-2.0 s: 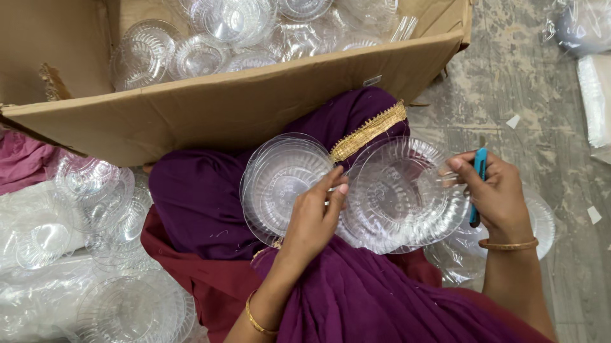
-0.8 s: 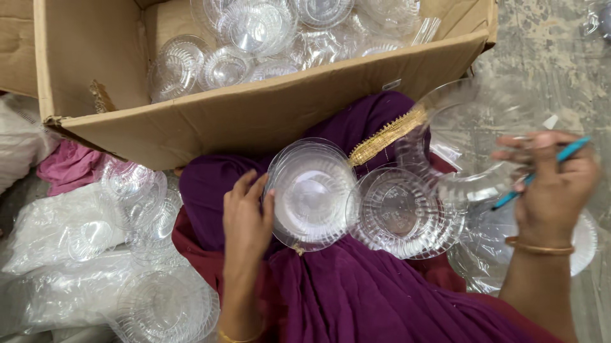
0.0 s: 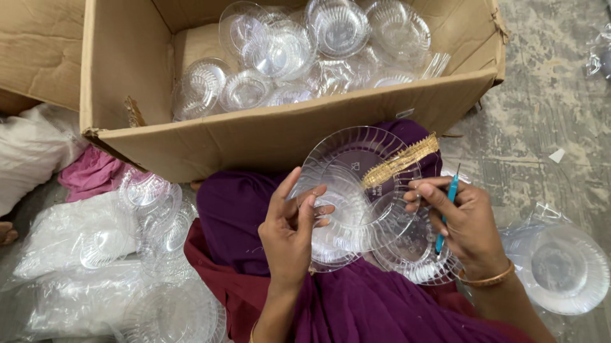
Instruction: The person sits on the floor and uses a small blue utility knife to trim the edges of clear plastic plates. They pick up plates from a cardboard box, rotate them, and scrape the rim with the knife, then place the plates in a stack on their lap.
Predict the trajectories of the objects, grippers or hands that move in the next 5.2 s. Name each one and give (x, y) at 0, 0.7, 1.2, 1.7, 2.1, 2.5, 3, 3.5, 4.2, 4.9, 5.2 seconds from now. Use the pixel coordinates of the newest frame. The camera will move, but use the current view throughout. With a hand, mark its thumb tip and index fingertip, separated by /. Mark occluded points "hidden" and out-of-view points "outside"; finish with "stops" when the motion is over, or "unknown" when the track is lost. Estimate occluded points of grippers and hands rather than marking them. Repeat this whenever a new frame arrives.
small blue utility knife: (448, 210) (441, 213) (444, 210) (430, 225) (418, 237) (447, 261) (435, 276) (436, 285) (437, 301) (436, 277) (425, 265)
clear plastic plate: (361, 189) (358, 173) (354, 197) (359, 200) (362, 204) (352, 312) (367, 330) (363, 337) (361, 337) (360, 332) (364, 336)
left hand: (310, 199)/(296, 169) (312, 193)/(293, 166) (298, 189)/(296, 182) (240, 193)/(235, 177) (304, 186)/(309, 164) (304, 244)/(330, 219) (320, 259)/(347, 233) (320, 267)/(346, 241) (315, 269)/(341, 245) (314, 267)/(342, 239) (323, 264)/(354, 240)
right hand: (428, 189)/(417, 188) (421, 191)/(413, 188) (425, 196)/(412, 184) (557, 132)/(549, 123) (407, 212)/(398, 193) (452, 302)/(428, 272) outside/(420, 245) outside/(417, 260) outside/(426, 303) outside/(433, 291) outside/(408, 249)

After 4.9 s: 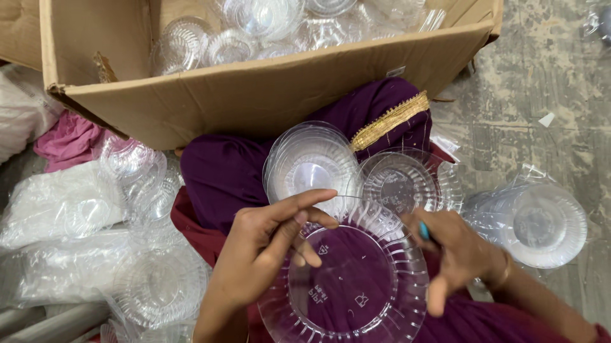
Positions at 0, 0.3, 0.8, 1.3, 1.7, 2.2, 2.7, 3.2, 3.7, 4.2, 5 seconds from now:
small blue utility knife: (423, 232) (412, 219) (415, 227) (405, 206) (419, 220) (430, 238) (472, 166) (505, 173) (562, 169) (466, 176) (444, 169)
clear plastic plate: (343, 276) (347, 279) (342, 281) (352, 279) (349, 282) (340, 277) (308, 182) (311, 179) (311, 179) hidden hidden
clear plastic plate: hidden hidden hidden hidden hidden hidden (420, 191) (415, 154) (322, 133) (310, 183) hidden
clear plastic plate: hidden hidden hidden hidden hidden hidden (428, 188) (435, 146) (500, 115) (386, 142) (312, 187)
left hand: (299, 219)/(327, 191) (309, 216)/(339, 192) (305, 221)/(336, 194) (320, 210)/(358, 188) (315, 215)/(356, 190) (300, 216)/(336, 190) (282, 161)/(284, 139) (351, 161)/(360, 146) (272, 147)/(277, 129) (315, 161)/(323, 141) (267, 159)/(262, 141)
right hand: (440, 304)/(419, 246) (459, 310)/(395, 204) (457, 310)/(402, 209) (468, 288)/(388, 199) (468, 298)/(396, 229) (449, 277)/(419, 255) (445, 170)/(447, 170) (486, 145)/(484, 140) (560, 133)/(553, 133) (451, 150)/(441, 144) (422, 178)/(428, 169)

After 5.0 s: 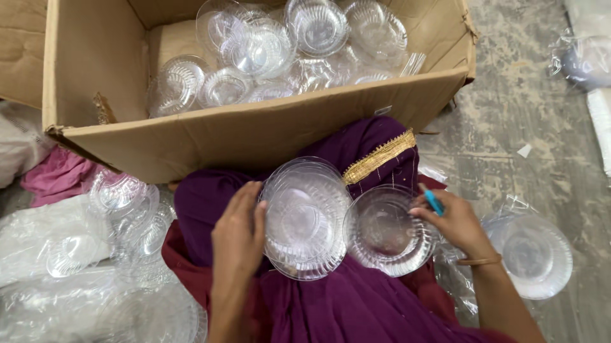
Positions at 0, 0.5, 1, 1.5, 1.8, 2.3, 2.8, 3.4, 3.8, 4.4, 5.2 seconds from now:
small blue utility knife: (432, 201) (478, 203) (474, 195) (435, 198) (447, 202) (418, 207) (401, 194) (400, 183) (406, 174) (407, 179) (401, 180)
clear plastic plate: (390, 229) (416, 170) (409, 150) (371, 181) (374, 171) (351, 164) (329, 193) (297, 163) (321, 173) (325, 174) (321, 171)
clear plastic plate: hidden (404, 177) (225, 181) (203, 193) (212, 202) (218, 223) stops
left hand: (262, 197)/(257, 178) (358, 196)/(342, 169) (187, 202)/(193, 181) (148, 227)/(145, 193) (165, 206)/(153, 182) (214, 194)/(193, 172) (226, 232)/(252, 152) (284, 195)/(279, 157) (298, 198)/(294, 158) (302, 202)/(303, 156) (299, 199)/(300, 156)
right hand: (412, 209)/(417, 200) (461, 178)/(461, 180) (469, 166)/(453, 160) (419, 174)/(410, 169) (427, 177)/(419, 169) (398, 187)/(392, 177) (377, 169)/(365, 163) (379, 205)/(381, 183) (385, 234)/(396, 184) (386, 230)/(398, 195) (377, 223)/(388, 188)

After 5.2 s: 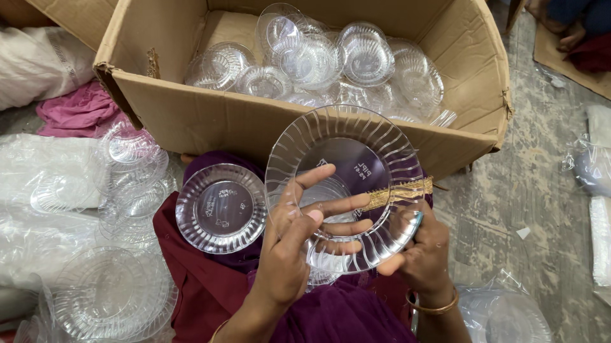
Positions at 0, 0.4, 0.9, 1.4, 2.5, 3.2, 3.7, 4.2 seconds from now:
small blue utility knife: (414, 223) (407, 223) (396, 217) (378, 221) (380, 214) (341, 202) (310, 200) (314, 177)
clear plastic plate: (345, 190) (339, 179) (335, 171) (327, 166) (324, 172) (286, 160) (254, 157) (249, 156)
left hand: (317, 209)/(327, 169) (313, 205)/(323, 165) (315, 196)/(318, 160) (313, 191)/(311, 157) (312, 193)/(308, 160) (287, 182)/(274, 150) (261, 181)/(246, 156) (243, 182)/(248, 161)
right hand: (381, 257)/(397, 227) (385, 249)/(386, 223) (385, 232)/(379, 197) (348, 233)/(366, 198) (346, 230)/(365, 194) (315, 217)/(334, 197) (280, 215)/(306, 198) (284, 208)/(315, 187)

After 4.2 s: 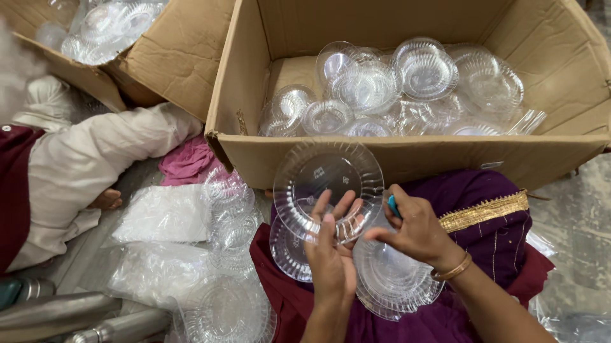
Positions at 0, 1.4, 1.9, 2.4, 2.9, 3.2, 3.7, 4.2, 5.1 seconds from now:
small blue utility knife: (392, 205) (384, 210) (383, 213) (371, 232) (388, 213) (387, 223) (446, 232) (483, 248) (448, 246)
clear plastic plate: (328, 191) (328, 194) (328, 191) (327, 191) (332, 190) (332, 190) (363, 184) (400, 265) (400, 265)
clear plastic plate: (307, 244) (307, 244) (307, 244) (307, 244) (307, 244) (307, 244) (307, 244) (311, 230) (374, 208)
left hand: (327, 216)/(327, 195) (332, 215)/(332, 196) (333, 214)/(334, 194) (334, 214)/(333, 194) (337, 214)/(339, 195) (337, 213)/(339, 194) (364, 215)/(367, 196) (273, 219)/(270, 213) (316, 211)/(311, 204)
right hand: (368, 238)/(394, 213) (350, 245)/(377, 219) (351, 243)/(379, 215) (349, 242)/(364, 225) (355, 241)/(383, 215) (361, 240)/(387, 227) (437, 213)/(425, 198) (460, 245)/(463, 233) (421, 223)/(407, 213)

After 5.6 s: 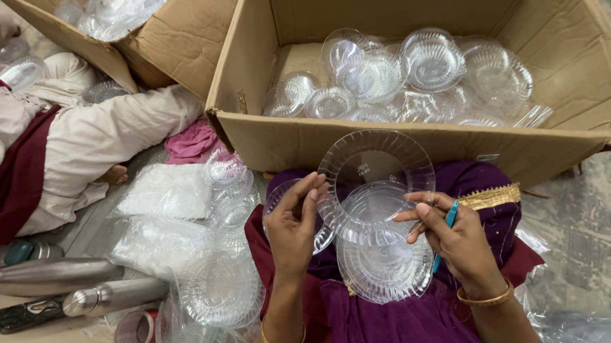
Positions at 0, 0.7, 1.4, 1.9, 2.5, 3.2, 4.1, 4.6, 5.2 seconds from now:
small blue utility knife: (445, 233) (470, 236) (499, 241) (510, 257) (464, 248) (508, 262) (512, 261) (529, 261) (548, 266)
clear plastic plate: (376, 188) (381, 191) (406, 191) (419, 202) (385, 245) stops
clear plastic plate: (300, 217) (300, 217) (300, 218) (292, 220) (288, 189) (451, 213) (436, 261) (449, 280) (458, 264)
left hand: (315, 192)/(314, 172) (317, 193)/(318, 187) (266, 191)/(262, 183) (262, 204)/(256, 197) (244, 196)/(235, 179) (400, 235)/(385, 192) (377, 230)/(394, 207) (390, 235)/(410, 213) (394, 215)/(404, 203)
right hand: (424, 207)/(409, 199) (451, 204)/(434, 198) (475, 208)/(461, 199) (489, 225)/(474, 212) (442, 242)/(445, 232) (501, 227)/(483, 215) (479, 243)/(467, 215) (491, 248)/(478, 215) (520, 230)/(510, 206)

